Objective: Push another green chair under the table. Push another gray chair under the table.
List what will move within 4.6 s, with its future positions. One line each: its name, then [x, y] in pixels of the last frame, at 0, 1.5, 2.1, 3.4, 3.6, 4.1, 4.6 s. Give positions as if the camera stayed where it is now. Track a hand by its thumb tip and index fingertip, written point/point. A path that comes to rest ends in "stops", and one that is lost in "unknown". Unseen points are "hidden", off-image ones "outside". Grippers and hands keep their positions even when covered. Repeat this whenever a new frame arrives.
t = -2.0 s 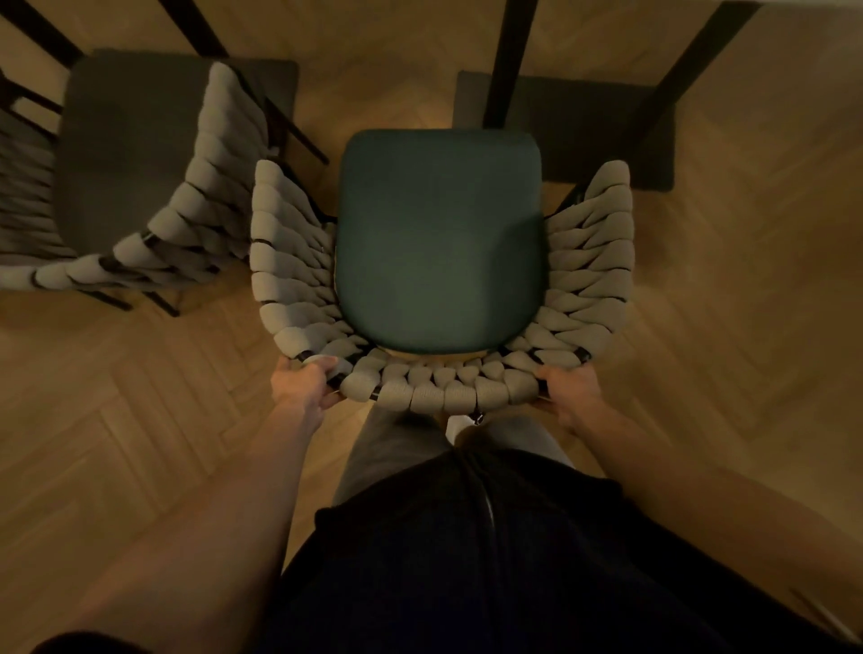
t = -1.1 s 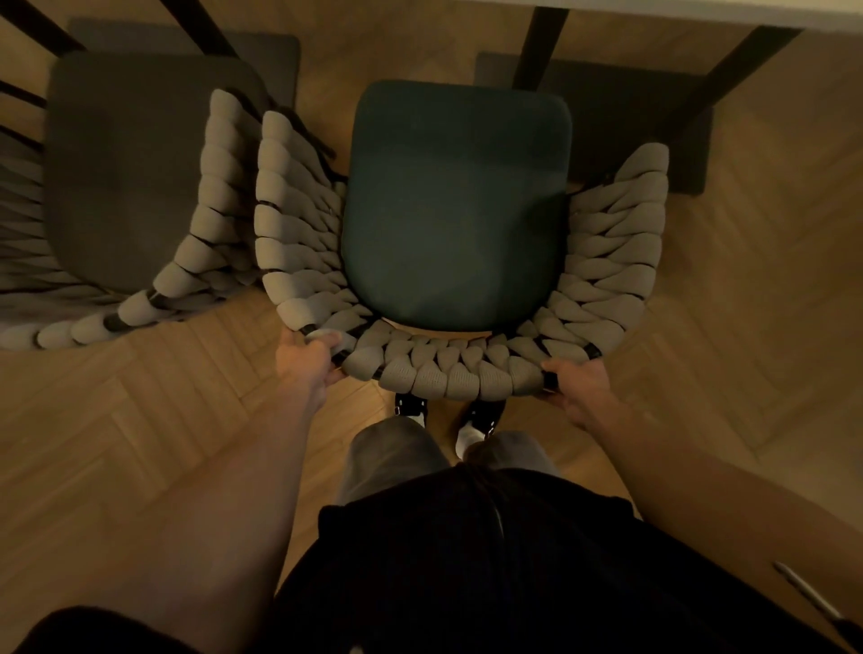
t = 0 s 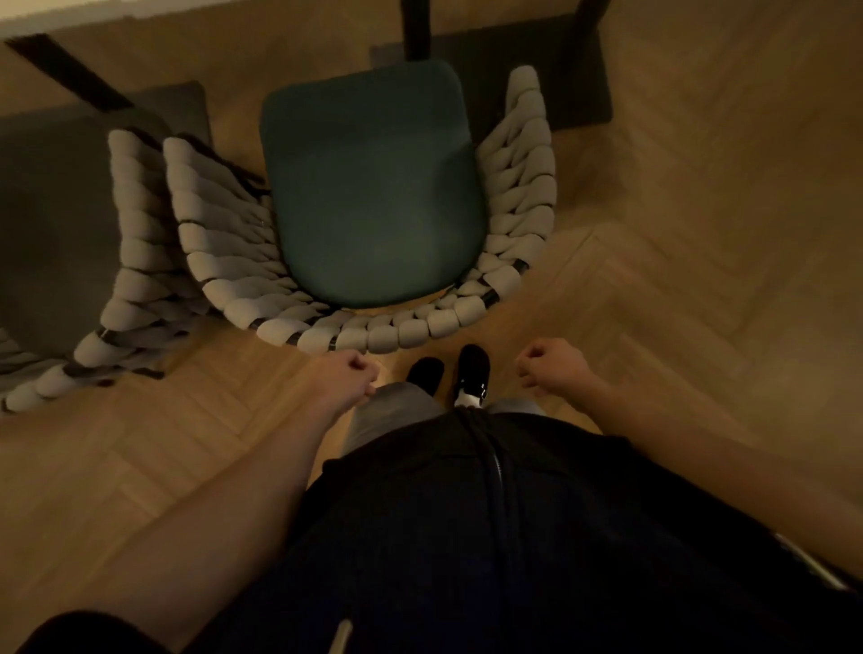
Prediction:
left hand: [371, 369]/[372, 374] [817, 522]/[818, 526] outside outside outside outside outside
right hand: [519, 360]/[517, 367] outside outside outside outside outside outside

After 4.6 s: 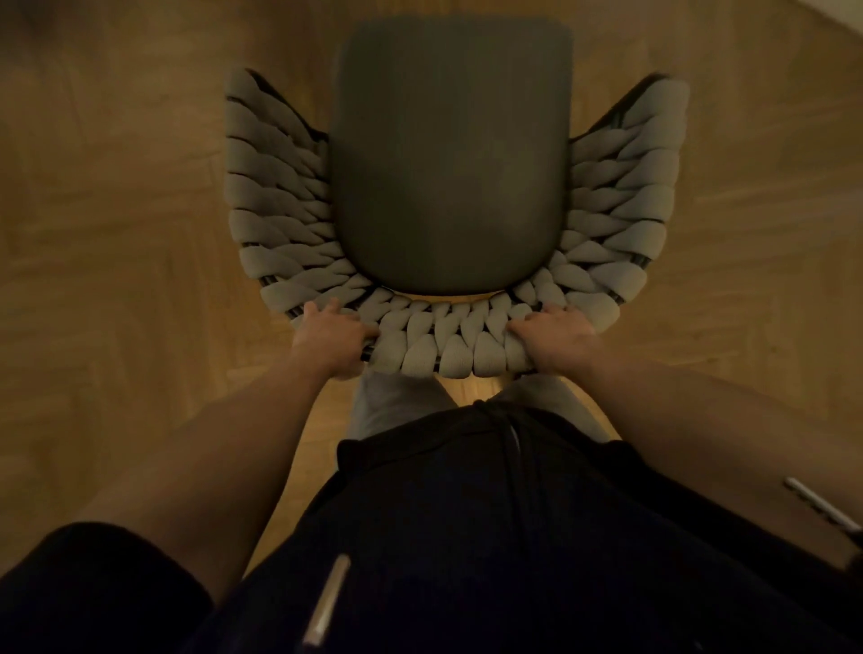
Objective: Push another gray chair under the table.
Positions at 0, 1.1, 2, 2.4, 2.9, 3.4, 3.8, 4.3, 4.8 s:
gray-seat woven chair: [452, 186] [417, 241] [454, 419] [482, 432] [486, 432] [466, 481] [438, 569] outside outside
left hand: [362, 360]/[377, 331] [573, 381]/[551, 355] [675, 395]/[632, 400] [692, 368]/[649, 379] [684, 406]/[695, 417] [652, 468]/[666, 481] [601, 591]/[616, 601] outside outside
right hand: [530, 353]/[514, 328] [641, 204]/[604, 219] [543, 276]/[536, 302] [531, 275]/[532, 303] [523, 297]/[505, 283] [487, 357]/[456, 349] [432, 482]/[411, 471] [357, 614]/[336, 600] outside

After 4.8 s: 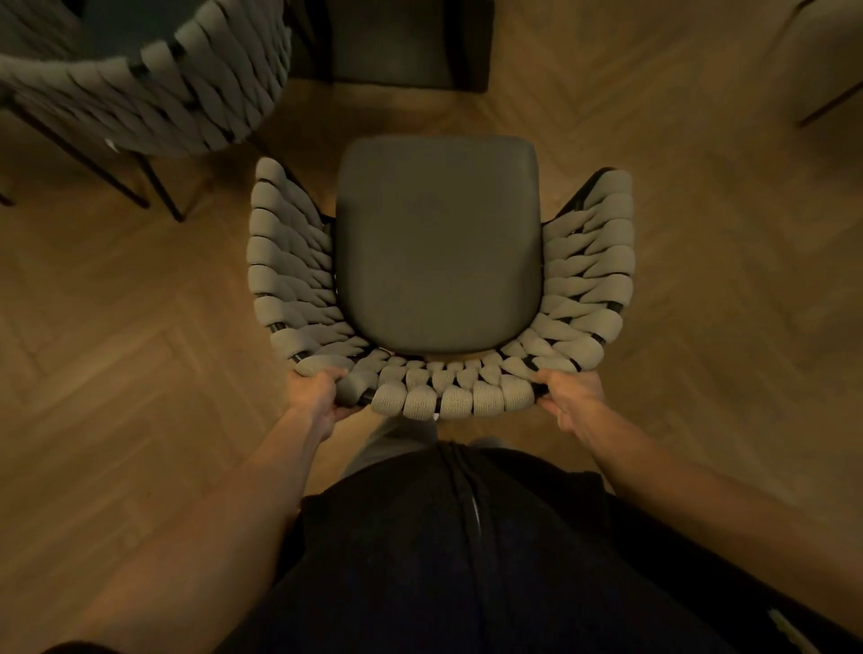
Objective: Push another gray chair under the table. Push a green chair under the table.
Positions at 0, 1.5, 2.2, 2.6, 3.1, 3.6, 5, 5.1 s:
gray-seat woven chair: [440, 266] [439, 52] [440, 31] [440, 31] [440, 31] [440, 31] hidden hidden
left hand: [345, 373]/[325, 364] [346, 86]/[329, 84] [329, 84]/[321, 84] [389, 63]/[389, 62] [532, 51]/[532, 52] [701, 18]/[702, 20] outside outside
right hand: [530, 374]/[545, 363] [510, 109]/[519, 112] [529, 105]/[529, 112] [537, 109]/[534, 112] [639, 136]/[637, 147] [780, 118]/[776, 129] outside outside

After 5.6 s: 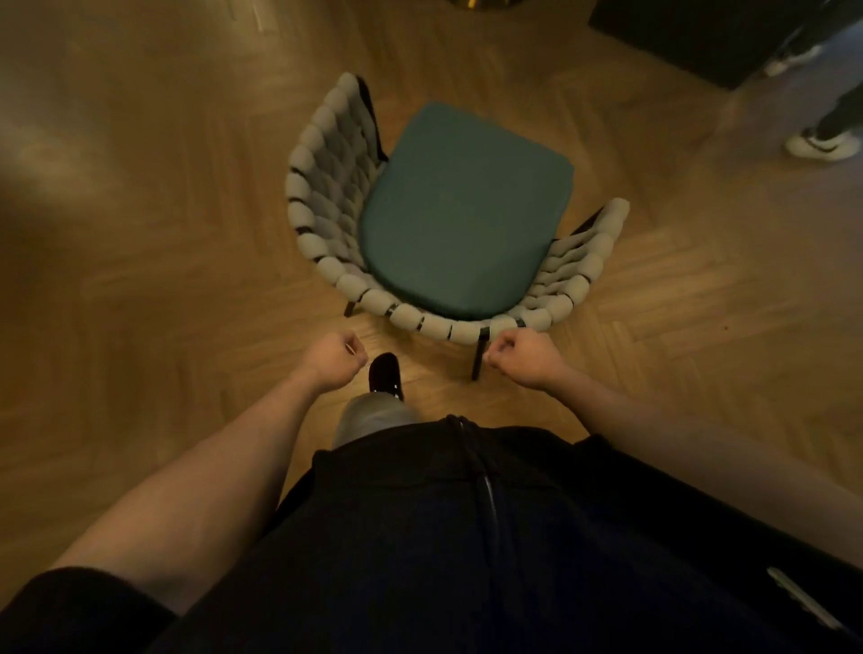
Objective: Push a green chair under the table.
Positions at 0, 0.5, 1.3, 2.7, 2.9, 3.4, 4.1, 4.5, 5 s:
green-seat woven chair: [456, 225] [449, 209] [451, 208] [367, 200] [362, 206] [340, 248] [379, 299] [397, 293] [395, 294]
left hand: [363, 353]/[362, 357] [328, 284]/[356, 260] [330, 273]/[353, 274] [419, 312]/[420, 291] [446, 314]/[441, 294] [473, 300]/[455, 287] [516, 245]/[488, 250] [532, 219]/[505, 236] [512, 220]/[531, 246]
right hand: [487, 354]/[490, 359] [453, 341]/[461, 314] [492, 336]/[474, 316] [516, 190]/[490, 202] [509, 170]/[488, 185] [455, 142]/[440, 170] [394, 145]/[399, 171] [389, 132]/[398, 167] [384, 163]/[360, 163]

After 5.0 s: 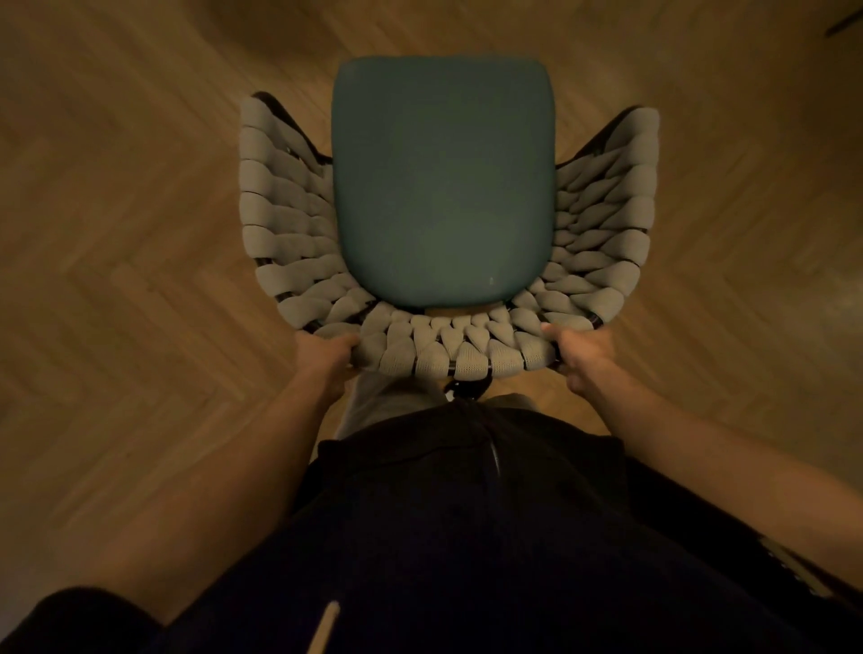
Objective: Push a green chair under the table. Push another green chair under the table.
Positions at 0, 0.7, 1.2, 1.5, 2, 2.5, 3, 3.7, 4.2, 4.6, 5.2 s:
green-seat woven chair: [445, 206] [420, 98] outside outside outside outside outside outside outside outside hidden
left hand: [361, 336]/[331, 330] [318, 199]/[290, 192] [299, 73]/[271, 75] outside/[263, 6] outside outside outside outside outside outside outside
right hand: [537, 326]/[566, 324] [520, 213]/[541, 208] [498, 75]/[521, 86] outside outside outside outside outside outside outside outside

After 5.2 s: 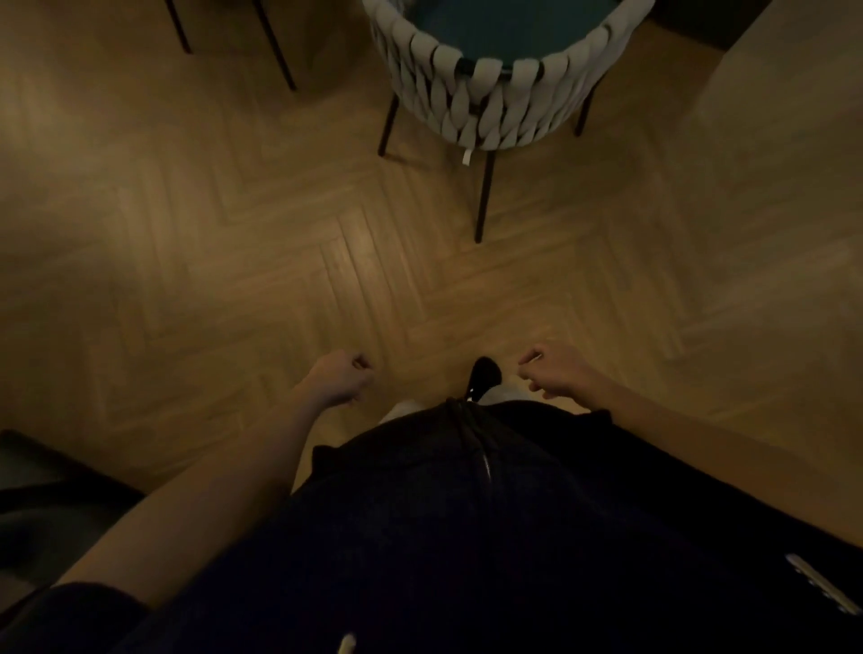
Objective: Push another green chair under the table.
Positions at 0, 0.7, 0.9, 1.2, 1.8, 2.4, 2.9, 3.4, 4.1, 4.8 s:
green-seat woven chair: [502, 47] [502, 47] [502, 47] [502, 47] outside outside outside outside outside outside
left hand: [371, 372]/[369, 375] [360, 189]/[359, 195] [345, 139]/[345, 143] [348, 67]/[348, 74] outside outside/[383, 10] [361, 2]/[387, 24] [372, 14]/[375, 26] [386, 49]/[390, 44] [400, 34]/[387, 36]
right hand: [518, 368]/[519, 369] [492, 177]/[488, 178] [469, 126]/[464, 129] [459, 65]/[458, 72] [454, 64]/[474, 63] [458, 85]/[462, 78] [500, 56]/[489, 53] outside outside outside

